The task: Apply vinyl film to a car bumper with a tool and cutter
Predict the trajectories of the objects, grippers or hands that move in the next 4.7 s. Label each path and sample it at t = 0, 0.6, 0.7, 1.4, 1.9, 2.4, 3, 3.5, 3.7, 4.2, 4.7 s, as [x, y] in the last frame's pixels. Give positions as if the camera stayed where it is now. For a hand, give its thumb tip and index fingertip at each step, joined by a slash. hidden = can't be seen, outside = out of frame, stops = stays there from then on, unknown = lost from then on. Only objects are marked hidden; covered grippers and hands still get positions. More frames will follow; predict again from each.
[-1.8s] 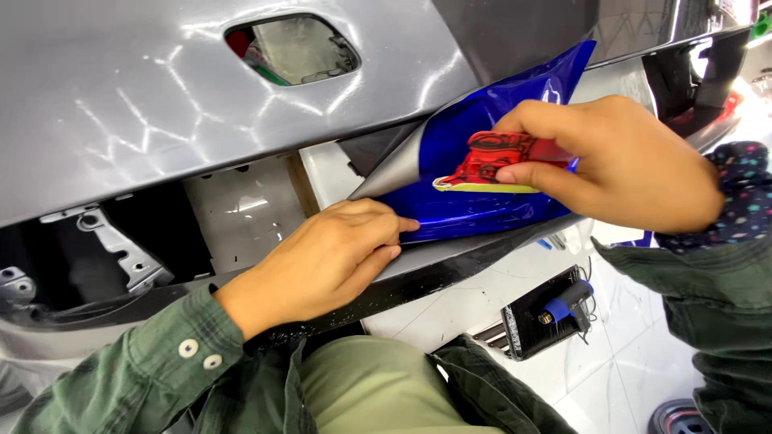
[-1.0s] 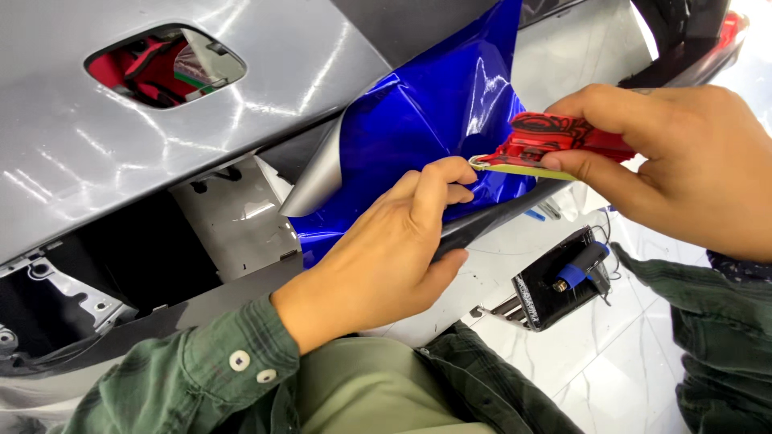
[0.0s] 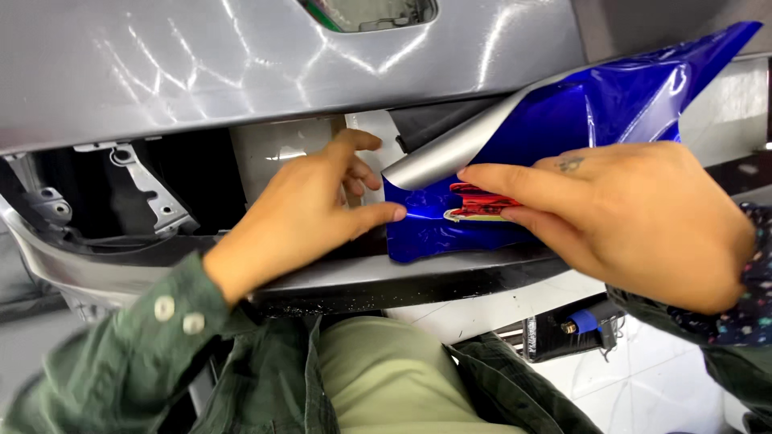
red squeegee with yellow edge: [485, 203] [507, 205] [480, 207] [530, 208] [575, 318] [503, 295] stops
gray utility knife: hidden hidden hidden hidden [614, 243] [614, 243] [622, 234] [697, 218] [691, 135] [644, 143] [672, 132]
glossy blue vinyl sheet: [561, 139] [554, 137] [557, 137] [542, 146] [567, 153] stops
left hand: [401, 209]/[374, 151] [421, 215]/[419, 196] [431, 216]/[419, 199] [413, 228]/[406, 199] [551, 313]/[576, 240] [603, 291]/[664, 248] [520, 292]/[474, 249] [521, 310]/[460, 228] [530, 303]/[459, 217] [633, 279]/[563, 220] [595, 288]/[499, 212]
right hand: [512, 215]/[470, 172] [536, 213]/[486, 164] [516, 215]/[468, 171] [589, 195]/[503, 171] [587, 334]/[580, 308] [559, 291]/[578, 257] [611, 250]/[622, 239] [723, 260]/[688, 202] [710, 183]/[662, 150] [697, 150]/[632, 124] [693, 156]/[640, 155]

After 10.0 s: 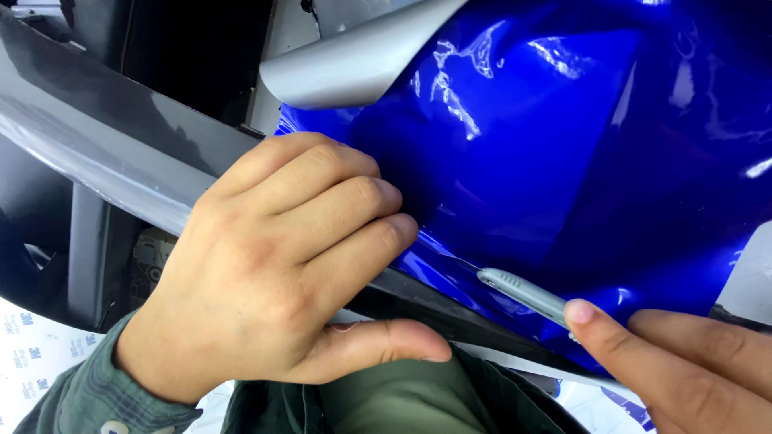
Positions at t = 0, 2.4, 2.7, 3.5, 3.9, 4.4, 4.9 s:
gray utility knife: [537, 299] [620, 161] outside outside outside outside outside
glossy blue vinyl sheet: [543, 157] [543, 157] [543, 157] [580, 223] [541, 153] [541, 148] [548, 145]
thin strip of trimmed film: hidden outside outside outside outside [595, 406] [512, 352]
left hand: [459, 357]/[401, 228] outside outside outside outside [600, 397]/[572, 391] [522, 324]/[503, 328]
right hand: [660, 347]/[583, 311] outside unknown

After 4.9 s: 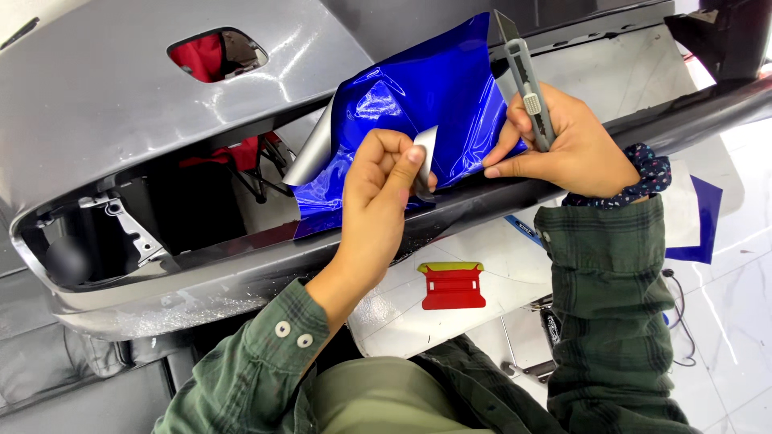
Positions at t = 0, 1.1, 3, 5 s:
gray utility knife: [528, 90] [541, 91] [553, 110] [542, 85]
glossy blue vinyl sheet: [404, 121] [415, 131] [423, 132] [381, 132]
thin strip of trimmed film: [423, 163] [261, 194] [49, 227] hidden
left hand: [415, 150]/[415, 159] [211, 157]/[216, 169] [127, 199]/[102, 181] [61, 200]/[116, 134]
right hand: [484, 173]/[531, 138] [493, 173]/[529, 141] [503, 173]/[532, 135] [472, 136]/[532, 122]

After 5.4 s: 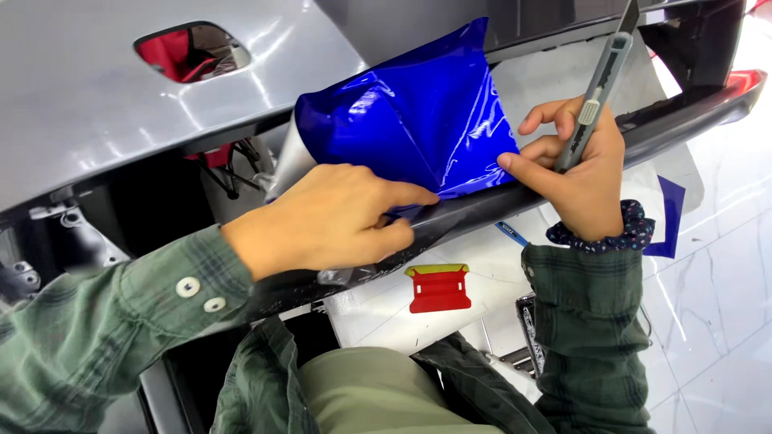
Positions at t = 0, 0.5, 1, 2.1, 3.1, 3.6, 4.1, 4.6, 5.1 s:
gray utility knife: [596, 99] [610, 88] [584, 87] [632, 120] [502, 234] stops
glossy blue vinyl sheet: [404, 127] [407, 118] [402, 123] [391, 136] stops
thin strip of trimmed film: [344, 276] [334, 266] [253, 234] [331, 286] [595, 301] hidden hidden hidden hidden
left hand: [400, 221]/[432, 198] [385, 216]/[425, 200] [418, 214]/[443, 192] [351, 238]/[356, 194] [573, 326]/[619, 316] [709, 387]/[695, 277] [740, 358]/[765, 265] [723, 312]/[750, 244] [745, 369]/[732, 273]
right hand: [504, 155]/[562, 138] [511, 147]/[574, 126] [513, 115]/[556, 129] [662, 114]/[581, 150] [523, 283]/[527, 241] [649, 310]/[582, 275] [639, 295]/[602, 274] [678, 285]/[676, 277] [693, 273]/[606, 227]

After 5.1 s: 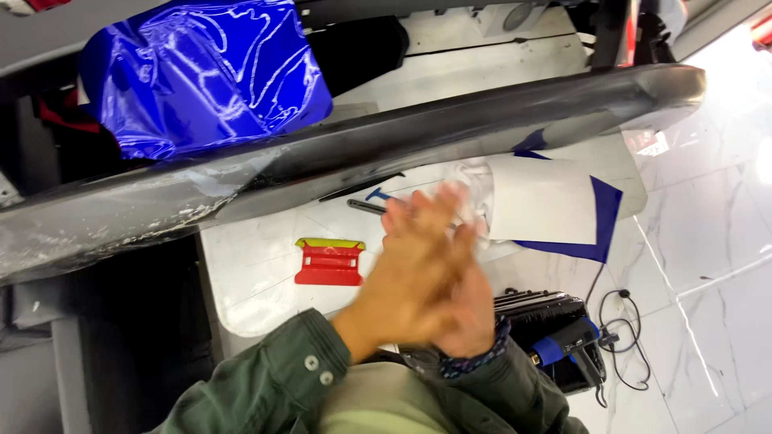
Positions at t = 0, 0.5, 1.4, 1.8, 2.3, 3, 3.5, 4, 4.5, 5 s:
red squeegee with yellow edge: [329, 262] [316, 257] [286, 247] [139, 72] [134, 134] [114, 87] [61, 71] [113, 71] [114, 73] [122, 43]
glossy blue vinyl sheet: [205, 78] [205, 78] [205, 78] [205, 78] [198, 66] [171, 56] [168, 47] [125, 27] [103, 8] [140, 7]
left hand: [461, 305]/[458, 204] [376, 248]/[372, 209] [95, 139]/[147, 120] [27, 107]/[34, 102] [104, 109]/[115, 103] [71, 97]/[75, 99] [65, 98]/[77, 99] [40, 55]/[33, 43] [19, 31]/[5, 12] [115, 7]/[108, 19]
right hand: [482, 227]/[427, 187] [435, 201]/[438, 182] [288, 234]/[277, 231] [125, 83]/[115, 50] [142, 118]/[134, 114] [97, 103]/[88, 100] [37, 89]/[34, 83] [97, 78]/[80, 74] [100, 69]/[82, 59] [93, 73]/[100, 61]

